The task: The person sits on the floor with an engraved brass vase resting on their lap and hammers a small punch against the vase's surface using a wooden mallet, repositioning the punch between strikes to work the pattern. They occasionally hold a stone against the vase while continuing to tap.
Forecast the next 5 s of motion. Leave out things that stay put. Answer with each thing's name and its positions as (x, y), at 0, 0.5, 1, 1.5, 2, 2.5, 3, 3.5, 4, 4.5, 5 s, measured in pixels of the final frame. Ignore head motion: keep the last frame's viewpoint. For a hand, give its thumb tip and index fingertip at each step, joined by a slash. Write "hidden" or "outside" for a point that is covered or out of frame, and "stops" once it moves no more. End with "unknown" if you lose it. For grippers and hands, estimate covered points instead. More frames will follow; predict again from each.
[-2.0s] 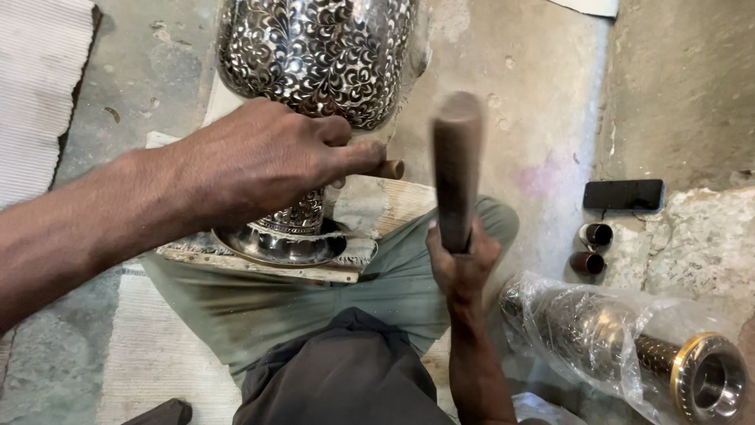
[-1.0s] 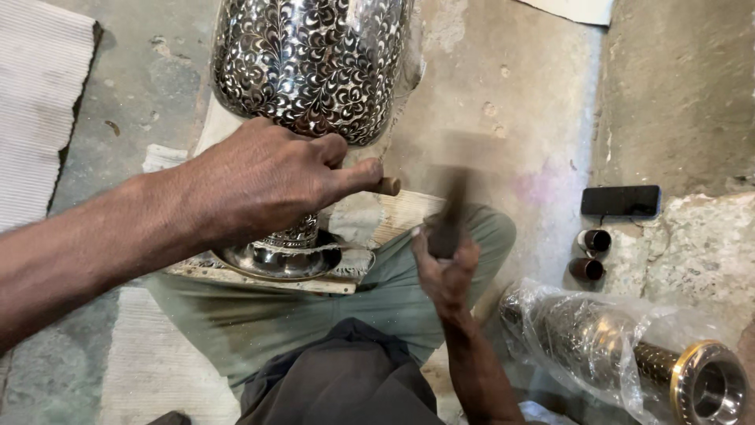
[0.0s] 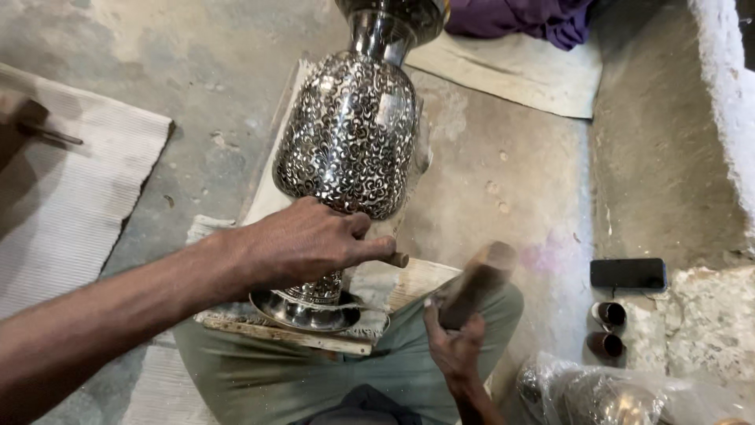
wooden mallet stick: (474, 287) (419, 283) (500, 221) (374, 252) (362, 228) (364, 225) (276, 354) (327, 392) (452, 162) (359, 156) (352, 193)
small metal punch: (387, 256) (375, 264) (302, 239) (313, 233) (286, 230) (258, 226) (227, 223) (235, 241) (311, 220) stops
left hand: (355, 250)/(397, 240) (350, 250)/(378, 254) (329, 247)/(315, 226) (320, 260)/(328, 237) (309, 256)/(315, 236) (310, 250)/(319, 226) (255, 224)/(227, 215) (267, 245)/(241, 229) (319, 229)/(315, 209) (324, 227)/(320, 203) (320, 227)/(317, 200)
right hand: (431, 305)/(442, 295) (435, 303)/(448, 294) (463, 275)/(472, 264) (482, 226)/(485, 217) (472, 202)/(473, 194) (461, 192)/(464, 181) (399, 321)/(366, 290) (316, 333)/(333, 322) (430, 290)/(444, 263) (465, 233)/(478, 196) (469, 221)/(479, 199)

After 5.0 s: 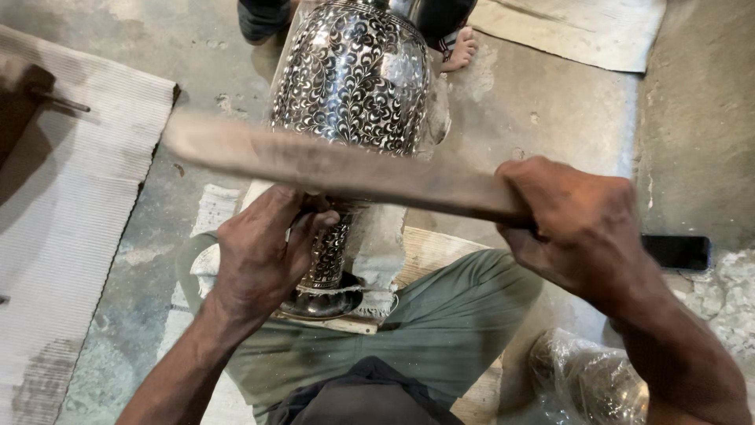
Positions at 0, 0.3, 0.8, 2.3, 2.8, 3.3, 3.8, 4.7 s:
wooden mallet stick: (360, 175) (359, 112) (418, 95) (388, 100) (352, 153) (342, 119) (352, 158) (337, 143)
small metal punch: (314, 203) (316, 193) (321, 194) (298, 180) (298, 187) (306, 184) (302, 194) (280, 195)
left hand: (324, 213)/(319, 185) (319, 212)/(320, 174) (316, 214)/(324, 176) (312, 205)/(300, 164) (316, 205)/(304, 168) (315, 206)/(308, 166) (313, 206)/(305, 160) (303, 210)/(283, 167)
right hand: (493, 208)/(506, 184) (476, 211)/(489, 189) (467, 200)/(481, 177) (465, 188)/(471, 159) (473, 180)/(462, 152) (468, 193)/(458, 155) (481, 176)/(485, 165) (461, 160)/(463, 145)

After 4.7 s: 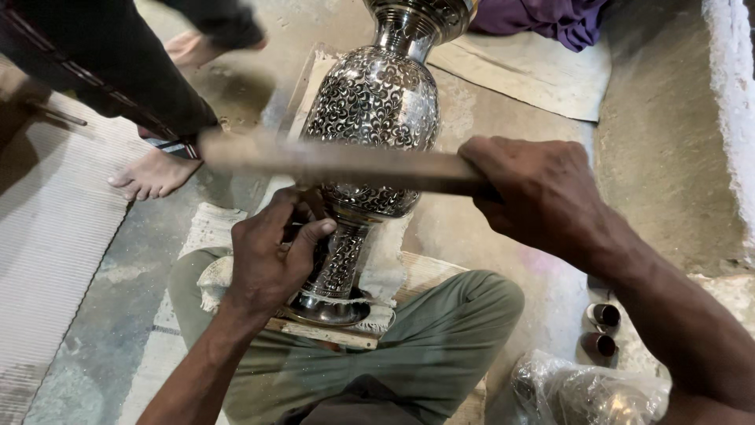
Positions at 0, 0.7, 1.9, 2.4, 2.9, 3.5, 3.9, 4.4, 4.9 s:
wooden mallet stick: (360, 164) (342, 128) (397, 143) (384, 188) (228, 348) (330, 375) (422, 193) (355, 203) (362, 210)
small metal punch: (309, 207) (314, 198) (338, 203) (308, 206) (263, 218) (274, 234) (284, 243) (310, 235) (309, 237)
engraved black and silver vase: (370, 133) (370, 133) (370, 133) (370, 133) (369, 138) (353, 132) stops
left hand: (329, 221)/(314, 181) (330, 221)/(317, 189) (338, 224)/(344, 191) (320, 220)/(313, 199) (278, 228)/(269, 213) (290, 250)/(280, 240) (308, 256)/(304, 241) (309, 249)/(308, 215) (315, 245)/(311, 216)
right hand: (468, 184)/(472, 170) (463, 185)/(465, 169) (492, 208)/(499, 182) (470, 236)/(470, 216) (337, 337)/(342, 316) (339, 327)/(353, 316) (391, 290)/(402, 281) (446, 248)/(451, 224) (454, 226)/(458, 211)

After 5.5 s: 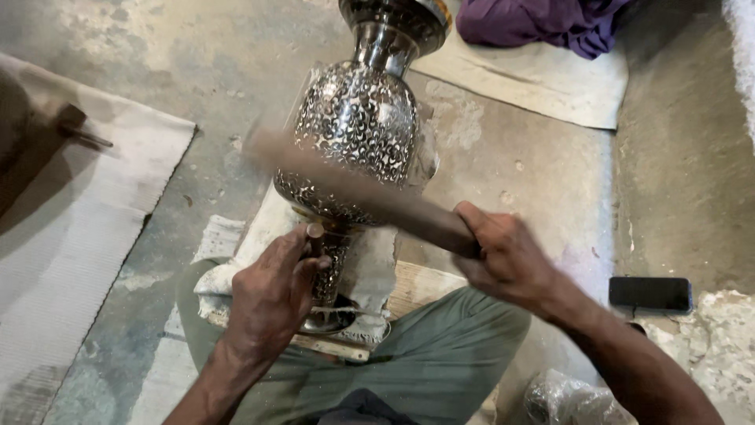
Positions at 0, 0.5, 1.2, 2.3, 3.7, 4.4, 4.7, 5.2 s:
wooden mallet stick: (368, 196) (363, 217) (401, 202) (379, 207) (491, 214) (444, 237) (388, 264) (417, 244)
small metal punch: (315, 240) (318, 243) (327, 248) (328, 253) (338, 268) (341, 265) stops
left hand: (307, 262)/(312, 227) (312, 263)/(313, 222) (315, 273)/(323, 234) (308, 276)/(324, 240) (308, 280)/(334, 257) stops
right hand: (453, 245)/(460, 229) (459, 248)/(464, 237) (448, 270)/(452, 247) (448, 270)/(446, 243) (447, 289)/(460, 274) (452, 288)/(456, 264) (452, 290)/(457, 264) (450, 284)/(453, 256)

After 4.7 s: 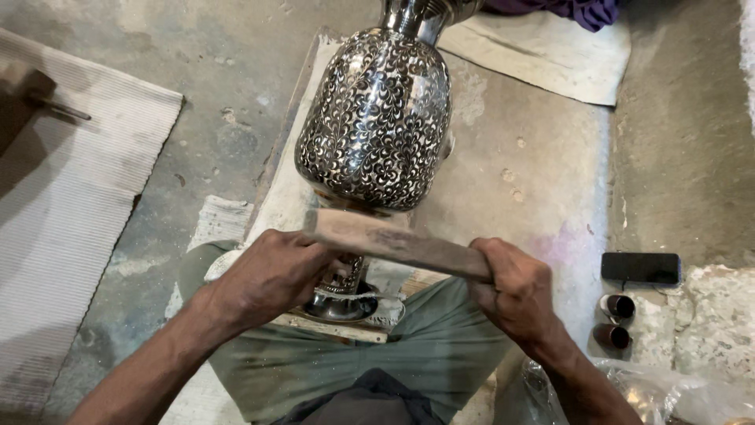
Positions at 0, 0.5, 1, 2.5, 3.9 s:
wooden mallet stick: (403, 246) (434, 225) (404, 239) (534, 171) (400, 225)
small metal punch: (359, 247) (358, 243) hidden (321, 248) hidden
left hand: (328, 267)/(353, 247) (327, 263)/(356, 242) (328, 255)/(351, 242) (327, 273)/(323, 238) (328, 271)/(337, 248)
right hand: (469, 271)/(475, 246) (467, 265)/(472, 237) (466, 268)/(471, 240) (483, 270)/(494, 247) (486, 232)/(480, 221)

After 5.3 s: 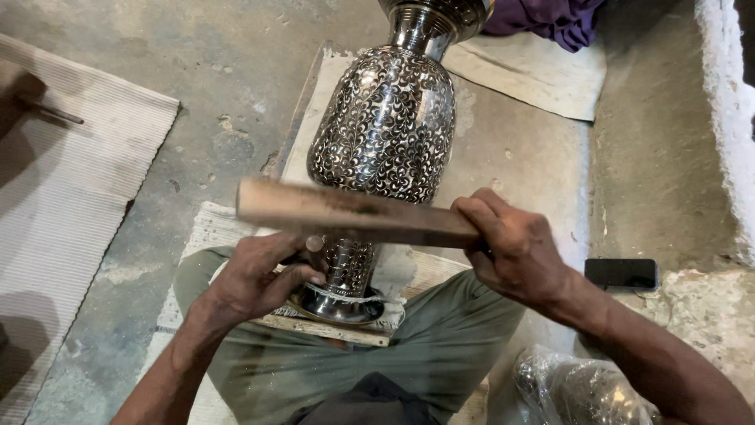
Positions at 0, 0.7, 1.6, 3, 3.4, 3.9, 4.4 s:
wooden mallet stick: (363, 217) (479, 150) (398, 187) (379, 223) (394, 211) (401, 183) (422, 155)
small metal punch: (316, 253) (350, 232) (348, 240) (349, 249) (348, 235) (354, 231) (354, 233)
left hand: (321, 275)/(322, 256) (346, 258)/(353, 219) (328, 259)/(347, 230) (328, 258)/(354, 234) (347, 257)/(350, 225) stops
right hand: (470, 231)/(458, 205) (475, 253)/(486, 225) (472, 246)/(477, 225) (481, 246)/(481, 226) (483, 243)/(488, 224) (481, 236)/(489, 218) (471, 237)/(482, 224)

